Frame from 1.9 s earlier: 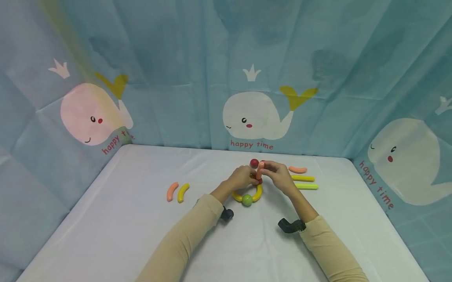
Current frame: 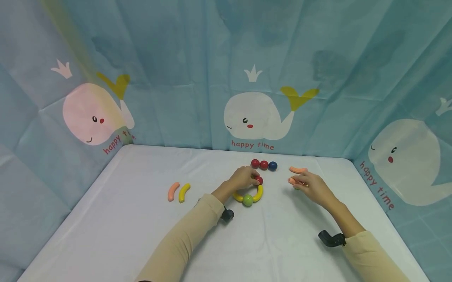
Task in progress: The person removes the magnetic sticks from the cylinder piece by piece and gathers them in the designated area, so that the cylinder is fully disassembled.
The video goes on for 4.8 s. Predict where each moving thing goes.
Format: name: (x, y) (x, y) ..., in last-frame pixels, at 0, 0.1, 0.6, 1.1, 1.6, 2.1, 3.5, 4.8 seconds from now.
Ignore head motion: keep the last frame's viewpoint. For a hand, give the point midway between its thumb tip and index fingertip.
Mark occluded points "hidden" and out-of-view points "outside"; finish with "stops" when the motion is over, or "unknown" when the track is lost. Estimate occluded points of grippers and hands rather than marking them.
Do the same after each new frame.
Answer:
straight pink magnetic stick: (295, 182) (297, 185) (306, 194) (306, 195) (313, 196) stops
left hand: (256, 181) (256, 181) (256, 181) (256, 181) (256, 181) (242, 175) (233, 180) (233, 182)
right hand: (289, 183) (292, 186) (300, 198) (301, 198) (298, 196) (281, 186) (239, 176) (252, 184)

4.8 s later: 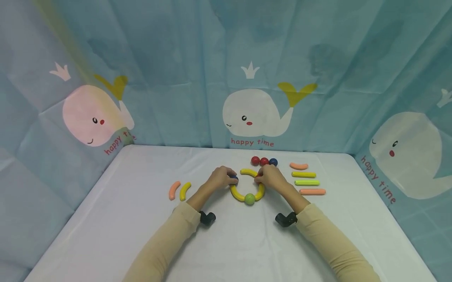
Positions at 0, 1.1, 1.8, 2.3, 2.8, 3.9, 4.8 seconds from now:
curved yellow magnetic stick: (249, 172) (240, 192) (236, 194) (234, 194) (209, 186) (192, 192) (191, 192)
curved yellow magnetic stick: (236, 194) (263, 222) stops
green magnetic ball: (249, 199) (270, 208) stops
blue magnetic ball: (234, 179) (246, 220) stops
left hand: (233, 180) (240, 205) (233, 198) (230, 196) (205, 188) (186, 193) (237, 192)
right hand: (252, 181) (240, 194) (240, 194) (240, 194) (240, 193) (242, 192) (258, 198)

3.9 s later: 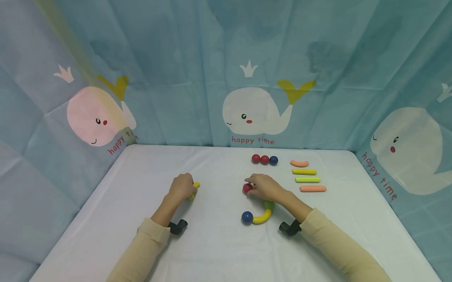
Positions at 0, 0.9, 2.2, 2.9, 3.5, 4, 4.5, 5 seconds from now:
red magnetic ball: (247, 188) (247, 188) (240, 176) (223, 158) stops
left hand: (188, 191) (237, 190) (237, 176) (220, 157) (219, 158) (230, 158) (255, 185) (259, 195)
right hand: (242, 190) (258, 196) (258, 197) (258, 197) (260, 196) (265, 201) stops

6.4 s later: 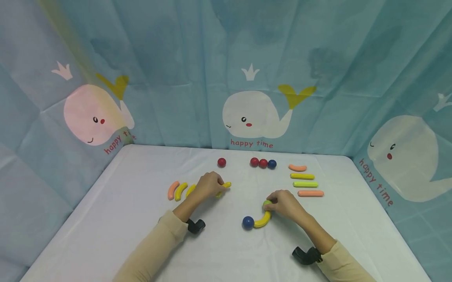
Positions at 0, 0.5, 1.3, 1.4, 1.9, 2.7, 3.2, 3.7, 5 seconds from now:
curved yellow magnetic stick: (223, 186) (208, 191) (201, 191) (203, 190) (200, 193) stops
green magnetic ball: (267, 205) (267, 205) (267, 205) (267, 205) (267, 205) (267, 205) (267, 204) (268, 195) (235, 163)
left hand: (220, 190) (202, 194) (195, 194) (198, 191) (236, 204) (254, 229) stops
right hand: (261, 207) (261, 207) (261, 208) (261, 207) (261, 207) (262, 207) (262, 207) (263, 196) (230, 163)

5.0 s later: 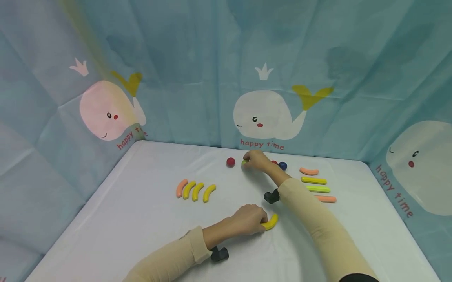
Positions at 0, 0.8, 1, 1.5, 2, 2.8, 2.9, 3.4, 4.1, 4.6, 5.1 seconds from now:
blue magnetic ball: hidden hidden hidden hidden (256, 222) (255, 222) (255, 222) (250, 211) (250, 163) stops
left hand: (261, 231) (261, 231) (261, 231) (261, 231) (258, 228) (255, 228) (254, 228) (250, 214) (249, 164) stops
right hand: (239, 164) (234, 162) (235, 162) (245, 163) (262, 189) (264, 231) (264, 231) (264, 229) (263, 229) (263, 229) (263, 224)

